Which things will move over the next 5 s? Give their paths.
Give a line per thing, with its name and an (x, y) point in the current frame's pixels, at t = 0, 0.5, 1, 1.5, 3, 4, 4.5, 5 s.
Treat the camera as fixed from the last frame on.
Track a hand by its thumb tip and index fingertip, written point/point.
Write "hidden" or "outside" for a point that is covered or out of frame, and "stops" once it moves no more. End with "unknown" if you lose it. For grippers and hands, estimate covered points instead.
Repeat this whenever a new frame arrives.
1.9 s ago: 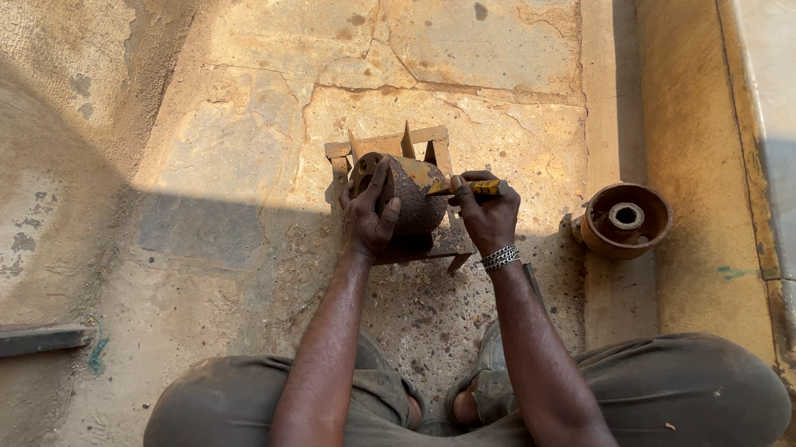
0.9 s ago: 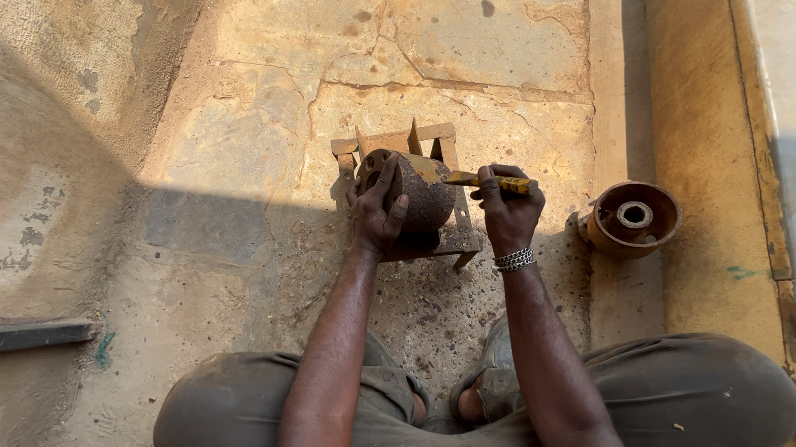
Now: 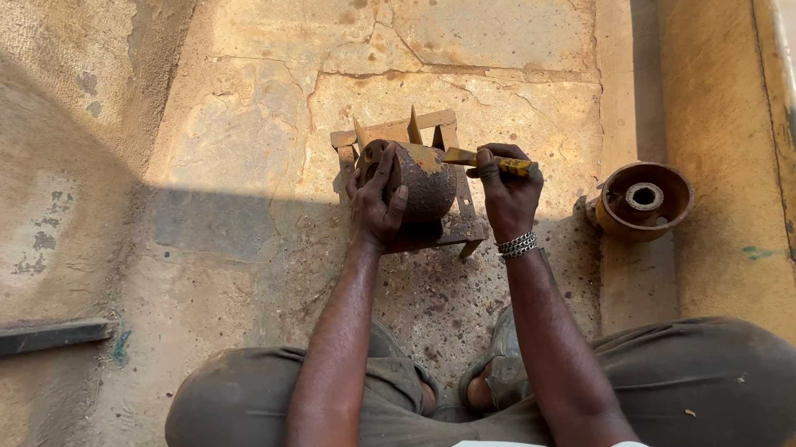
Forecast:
yellow chisel: (490, 163) (483, 169) (474, 169) (490, 161) (528, 158) (490, 166) (505, 157) (510, 156)
left hand: (405, 188)/(387, 143) (404, 187)/(389, 143) (406, 188)/(389, 143) (406, 186)/(388, 142) (412, 166)/(386, 135) (414, 173)/(392, 137) stops
right hand: (481, 152)/(477, 149) (466, 158)/(467, 157) (461, 166)/(460, 163) (477, 155)/(478, 147) (531, 146)/(523, 148) (486, 156)/(484, 159) (508, 147)/(504, 146) (513, 148)/(505, 148)

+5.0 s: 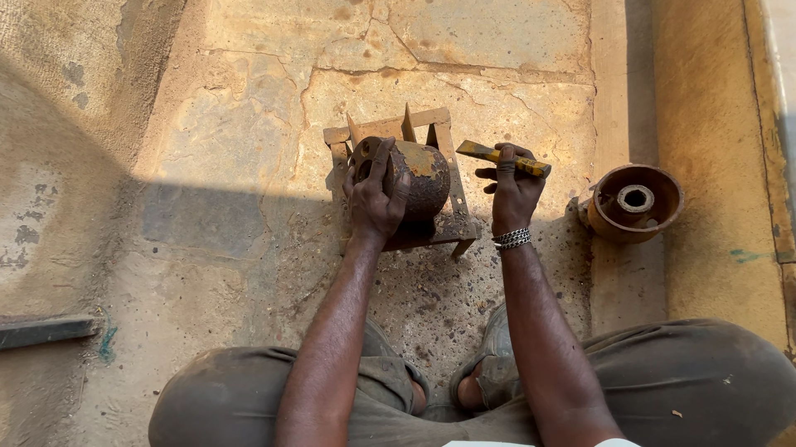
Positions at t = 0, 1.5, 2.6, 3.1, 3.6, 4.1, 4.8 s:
yellow chisel: (504, 159) (482, 164) (476, 163) (500, 153) (494, 161) (489, 166) (484, 168)
right hand: (507, 150)/(499, 150) (473, 157)/(472, 158) (470, 155)/(472, 153) (500, 146)/(497, 142) (489, 150)/(488, 146) (479, 150)/(478, 151) (477, 157)/(475, 158)

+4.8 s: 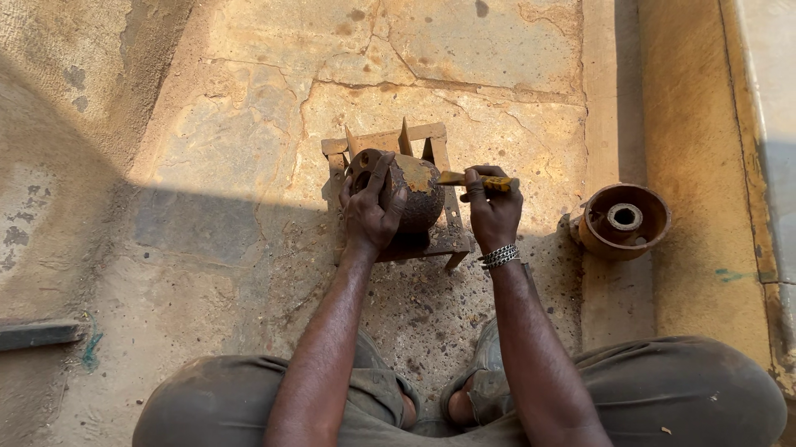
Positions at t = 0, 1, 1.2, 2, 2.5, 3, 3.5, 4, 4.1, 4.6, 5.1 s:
yellow chisel: (479, 181) (492, 180) (480, 186) (481, 185) (466, 195) (468, 193) (466, 203) (454, 207) (455, 207) (463, 224) (460, 222)
right hand: (473, 170)/(470, 171) (486, 168)/(483, 168) (472, 177)/(471, 177) (478, 177)/(478, 175) (458, 190)/(453, 182) (483, 191)/(464, 169) (449, 218)/(460, 193) (443, 195)/(447, 203) (459, 186)/(461, 195) (485, 214)/(485, 225) (477, 215)/(478, 226)

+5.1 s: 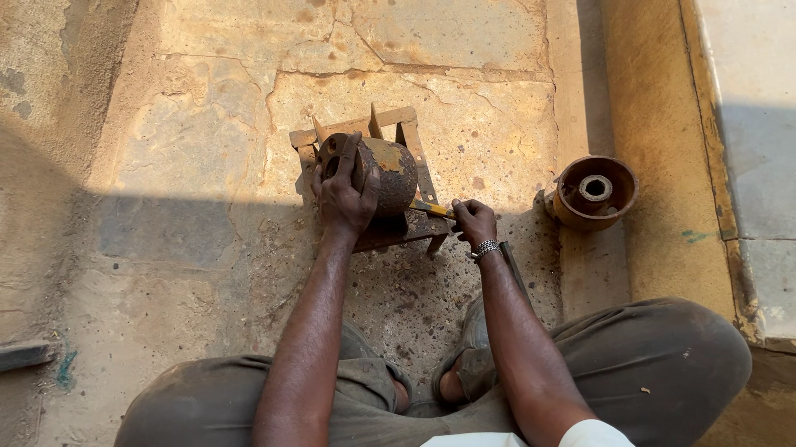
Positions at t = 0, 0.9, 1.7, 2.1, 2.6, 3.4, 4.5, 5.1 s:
yellow chisel: (438, 210) (441, 213) (464, 152) (448, 165) (441, 167) (450, 159) stops
right hand: (455, 202)/(456, 213) (444, 215)/(447, 217) (469, 149)/(479, 133) (435, 161)/(449, 152) (435, 159)/(448, 154) (433, 157)/(445, 152) (425, 158)/(434, 153) (434, 157)/(442, 152)

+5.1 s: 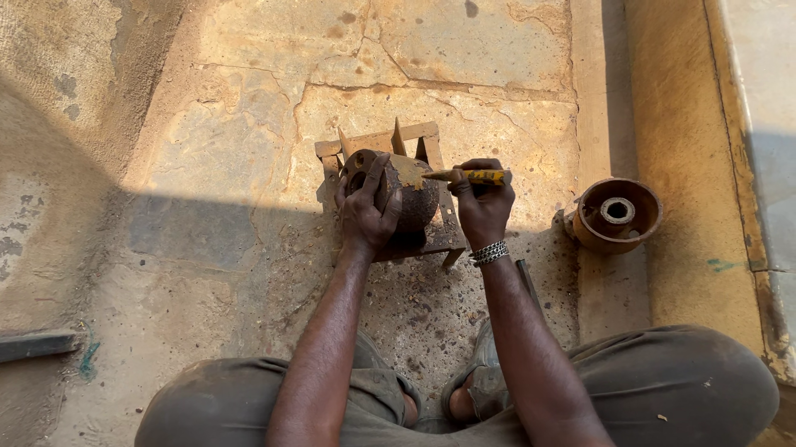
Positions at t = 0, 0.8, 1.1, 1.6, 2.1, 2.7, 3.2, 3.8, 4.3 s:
yellow chisel: (468, 176) (477, 176) (478, 174) (469, 176) (470, 181) (469, 177) (458, 184) (461, 180) (451, 179)
left hand: (400, 192)/(383, 152) (398, 192)/(381, 153) (399, 192)/(381, 153) (396, 191)/(379, 152) (400, 189)/(383, 150) (398, 189)/(381, 149) (399, 189)/(382, 149) (402, 190)/(383, 148) (418, 201)/(385, 149)

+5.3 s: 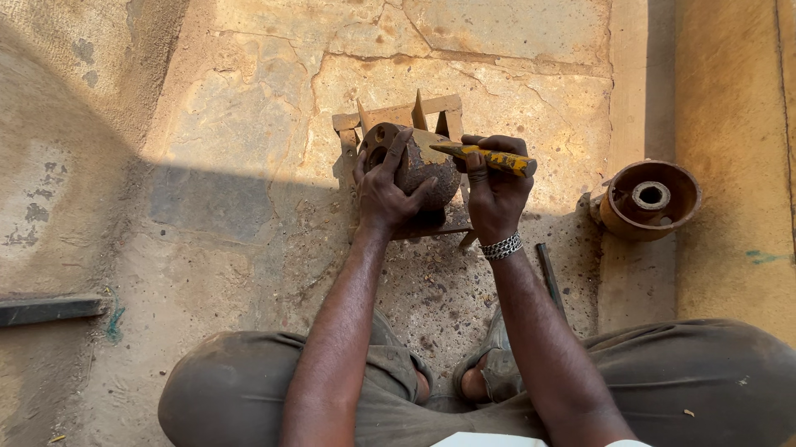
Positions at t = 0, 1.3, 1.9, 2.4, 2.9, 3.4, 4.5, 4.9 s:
yellow chisel: (484, 158) (470, 163) (459, 171) (467, 166) (463, 168) (470, 167) (473, 162) (479, 166)
left hand: (436, 181)/(402, 129) (436, 178)/(408, 124) (430, 184)/(402, 133) (429, 187)/(401, 135) (426, 187)/(383, 132) (429, 183)/(379, 128) (412, 198)/(379, 135) (399, 195)/(387, 154)
right hand: (469, 156)/(479, 147) (465, 158)/(473, 151) (456, 162)/(461, 157) (449, 163)/(455, 156) (447, 165)/(452, 157) (450, 160)/(457, 152) (467, 152)/(475, 148) (465, 161)/(478, 151)

